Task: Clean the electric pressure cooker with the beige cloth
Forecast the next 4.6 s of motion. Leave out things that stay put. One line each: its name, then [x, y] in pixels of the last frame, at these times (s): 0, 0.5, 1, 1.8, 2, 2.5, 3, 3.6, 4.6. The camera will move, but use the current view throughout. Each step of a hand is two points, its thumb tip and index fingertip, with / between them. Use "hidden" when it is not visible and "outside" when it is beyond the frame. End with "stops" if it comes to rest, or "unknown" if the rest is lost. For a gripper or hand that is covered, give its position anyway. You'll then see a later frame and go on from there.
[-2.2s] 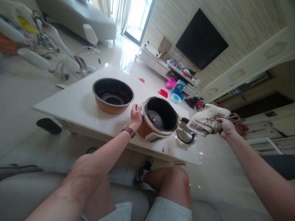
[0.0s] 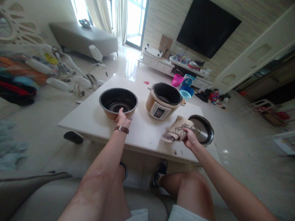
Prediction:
beige patterned cloth: [178, 130] [149, 125] [130, 115] stops
gold electric pressure cooker body: [164, 102] [164, 102] [164, 102] [164, 104] [164, 109] [163, 126] stops
black-lined inner pot: [118, 103] [111, 94] [102, 81] [116, 88] [115, 89] [124, 75] [193, 85] [183, 100] [170, 109]
right hand: [182, 129]/[181, 127] [153, 123]/[152, 121] [141, 119]/[143, 118] [161, 112]/[165, 107] [162, 120]/[167, 116] [172, 117]/[176, 111] [208, 108]/[214, 99] [198, 109]/[195, 103] [183, 114]/[182, 110]

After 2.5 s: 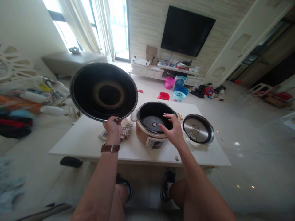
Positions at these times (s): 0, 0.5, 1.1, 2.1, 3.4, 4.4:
black-lined inner pot: [104, 93] [170, 89] [167, 105] [159, 115] [158, 117] [157, 117]
left hand: [117, 118]/[109, 115] [145, 114]/[137, 106] [151, 108]/[145, 100] [147, 115]/[140, 107] [141, 118]/[140, 110] [153, 124]/[151, 119]
right hand: [159, 124]/[163, 117] [191, 110]/[196, 99] [184, 111]/[182, 105] [174, 117]/[174, 113] [174, 119]/[174, 112] unknown

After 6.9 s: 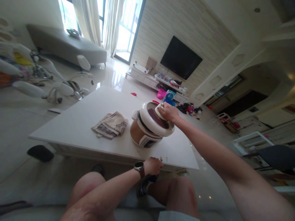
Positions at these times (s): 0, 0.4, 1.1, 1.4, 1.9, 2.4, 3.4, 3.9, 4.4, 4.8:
round pressure cooker lid: [157, 118] [153, 118] [154, 119] [154, 119] [154, 119] [154, 120] [154, 120] [153, 120] [152, 115] [155, 112]
left hand: [158, 171]/[161, 170] [160, 169]/[162, 169] [159, 169]/[162, 169] [160, 170]/[162, 170] [159, 171]/[161, 171] [159, 172]/[160, 171] [158, 162]/[160, 162] [155, 151]/[154, 149] [151, 142]/[150, 140] [139, 127]/[138, 124]
right hand: [158, 108]/[162, 108] [151, 109]/[155, 107] [152, 110]/[157, 108] [153, 111]/[156, 109] [152, 111]/[156, 110] [153, 111]/[157, 110] [154, 114]/[155, 112] [154, 113]/[156, 111] [153, 107]/[154, 105] [171, 132]/[171, 131]

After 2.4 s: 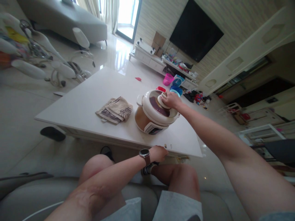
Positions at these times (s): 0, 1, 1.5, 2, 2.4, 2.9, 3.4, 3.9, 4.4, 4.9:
beige patterned cloth: [115, 110] [115, 110] [115, 110] [115, 110] [115, 110] [115, 110] [115, 110] [121, 108] [146, 118] [172, 129]
gold electric pressure cooker body: [153, 120] [153, 120] [152, 119] [153, 112] [154, 114] [156, 114] [159, 112] stops
round pressure cooker lid: [160, 106] [160, 107] [160, 107] [159, 100] [163, 97] stops
left hand: [163, 158]/[165, 157] [163, 149]/[165, 149] [160, 138]/[159, 136] [156, 129]/[155, 127] [145, 114]/[143, 110] [150, 119]/[142, 104] [129, 120]/[127, 110] [122, 107]/[122, 105] [144, 113]/[144, 109] [143, 111]/[143, 109]
right hand: [161, 96]/[164, 96] [161, 99]/[163, 97] [161, 98]/[163, 96] [160, 91]/[162, 89] [178, 120]/[178, 119] [171, 115]/[172, 111] [173, 117]/[174, 114] [177, 117]/[178, 114] [146, 132]/[154, 113] [177, 126]/[176, 124]

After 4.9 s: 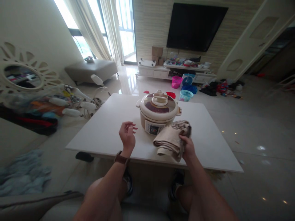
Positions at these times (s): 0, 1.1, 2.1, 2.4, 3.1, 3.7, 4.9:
beige patterned cloth: [171, 140] [173, 107] [179, 109] [169, 107] [169, 110] [162, 124] [168, 117]
left hand: [132, 127]/[133, 125] [142, 123]/[142, 122] [145, 124]/[143, 118] stops
right hand: [179, 135]/[179, 133] [169, 119]/[170, 109] [172, 121]/[176, 111] [169, 120]/[166, 110] [165, 123]/[164, 113] [159, 135]/[159, 124] [163, 129]/[162, 119]

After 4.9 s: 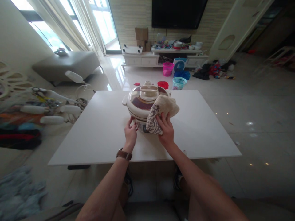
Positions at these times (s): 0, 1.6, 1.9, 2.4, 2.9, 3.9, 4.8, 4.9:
beige patterned cloth: [161, 112] [163, 128] [163, 130] [164, 128] [165, 127] [166, 129] [162, 133] [163, 132]
left hand: [137, 124]/[134, 116] [135, 125]/[137, 124] [136, 126]/[138, 125] stops
right hand: [158, 127]/[155, 116] [161, 127]/[162, 125] [162, 128]/[162, 126] [163, 128]/[162, 126] [158, 131]/[159, 126] [166, 127]/[166, 124] [162, 130]/[163, 128] unknown

